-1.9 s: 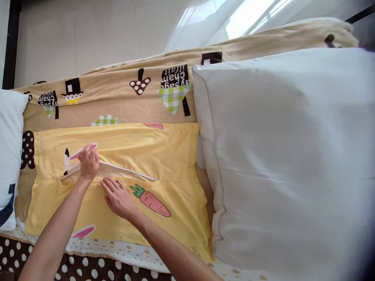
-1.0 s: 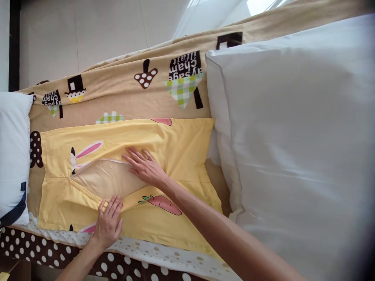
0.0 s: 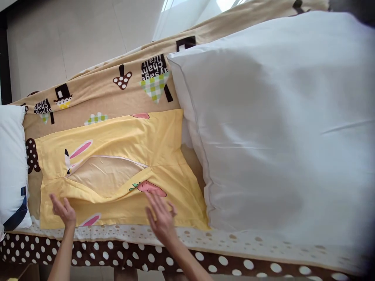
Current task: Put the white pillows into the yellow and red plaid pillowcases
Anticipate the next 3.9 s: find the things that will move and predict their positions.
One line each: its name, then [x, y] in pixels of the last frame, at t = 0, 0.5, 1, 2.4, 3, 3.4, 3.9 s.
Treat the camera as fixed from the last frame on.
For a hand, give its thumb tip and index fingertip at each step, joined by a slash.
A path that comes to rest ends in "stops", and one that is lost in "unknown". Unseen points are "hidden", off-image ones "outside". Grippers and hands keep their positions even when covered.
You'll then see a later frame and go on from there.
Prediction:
left hand: [67, 199]/[53, 195] [90, 203]/[84, 191] [61, 201]/[48, 197] [95, 146]/[91, 135] [69, 142]/[62, 135] [92, 141]/[89, 132] [56, 177]/[50, 167]
right hand: [147, 206]/[145, 192] [152, 205]/[148, 192] [157, 190]/[158, 177] [110, 143]/[108, 133] [152, 127]/[155, 117] [113, 137]/[111, 127] [163, 153]/[165, 139]

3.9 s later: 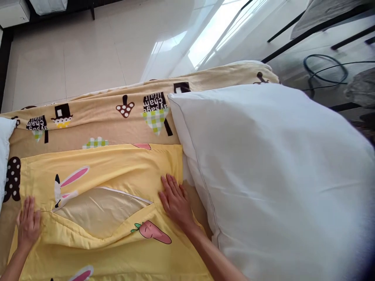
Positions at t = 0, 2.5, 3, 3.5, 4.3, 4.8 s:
yellow rabbit-print pillowcase: [105, 215] [65, 226] stops
white pillow: [272, 176] [179, 228] outside outside outside outside
left hand: [38, 206]/[31, 193] outside unknown

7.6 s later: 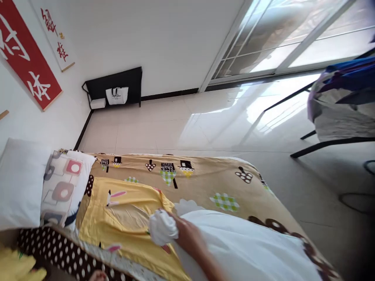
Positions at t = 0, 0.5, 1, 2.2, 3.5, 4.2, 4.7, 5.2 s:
yellow rabbit-print pillowcase: [128, 222] [128, 222] hidden [118, 196] [123, 192] [124, 191] [121, 192] [116, 194]
white pillow: [237, 248] [171, 227] [157, 221] [168, 236] [162, 229] [164, 228] [163, 228] [159, 222]
right hand: [172, 228]/[160, 215] [127, 207]/[124, 205] [115, 206]/[112, 202] [114, 214]/[113, 209] [129, 215]/[130, 199] [123, 204]/[121, 203] [121, 219]/[118, 209] [121, 231]/[116, 220]

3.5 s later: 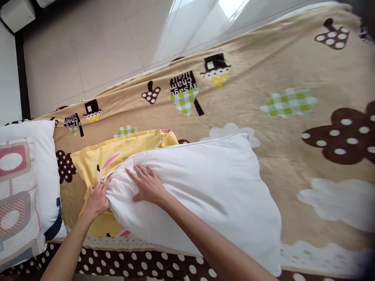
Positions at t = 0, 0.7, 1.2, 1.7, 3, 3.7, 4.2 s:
yellow rabbit-print pillowcase: [111, 168] [111, 168] [109, 170] [102, 176] [103, 185] [105, 179] [102, 188]
white pillow: [196, 199] [195, 193] [193, 191] [187, 190] hidden [189, 195] [179, 192]
left hand: [104, 196]/[109, 179] [111, 179]/[113, 177] [112, 181]/[115, 180] [108, 217]/[110, 218] [121, 230]/[124, 234] [114, 179]/[117, 176] [124, 182]/[125, 187]
right hand: [133, 195]/[126, 170] [119, 181]/[115, 178] [122, 204]/[114, 192] [131, 229]/[116, 216] unknown

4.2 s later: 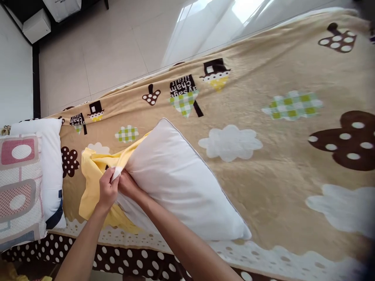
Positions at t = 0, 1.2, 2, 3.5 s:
yellow rabbit-print pillowcase: [100, 180] [103, 184] [107, 186] [165, 184]
white pillow: [173, 187] [169, 177] hidden [171, 202]
left hand: [120, 173]/[120, 178] [121, 223]/[125, 215] [130, 215]/[130, 216] [156, 187]/[159, 185]
right hand: [112, 177]/[110, 178] [154, 215]/[134, 200] unknown

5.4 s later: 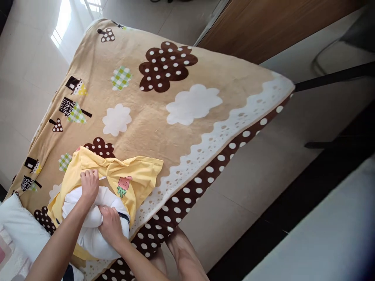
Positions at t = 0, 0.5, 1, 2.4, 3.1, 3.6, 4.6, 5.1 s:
yellow rabbit-print pillowcase: [105, 187] [95, 202] [94, 235] [118, 248] [117, 251] [115, 253] [108, 271] [107, 271]
white pillow: [95, 219] hidden hidden [110, 240] [102, 254] [102, 262] outside outside
left hand: [91, 178]/[93, 176] [81, 216]/[83, 217] [82, 265]/[86, 274] [77, 257]/[79, 261] [80, 218]/[85, 209] [75, 215]/[79, 216] [70, 227]/[73, 235] [74, 232]/[76, 237]

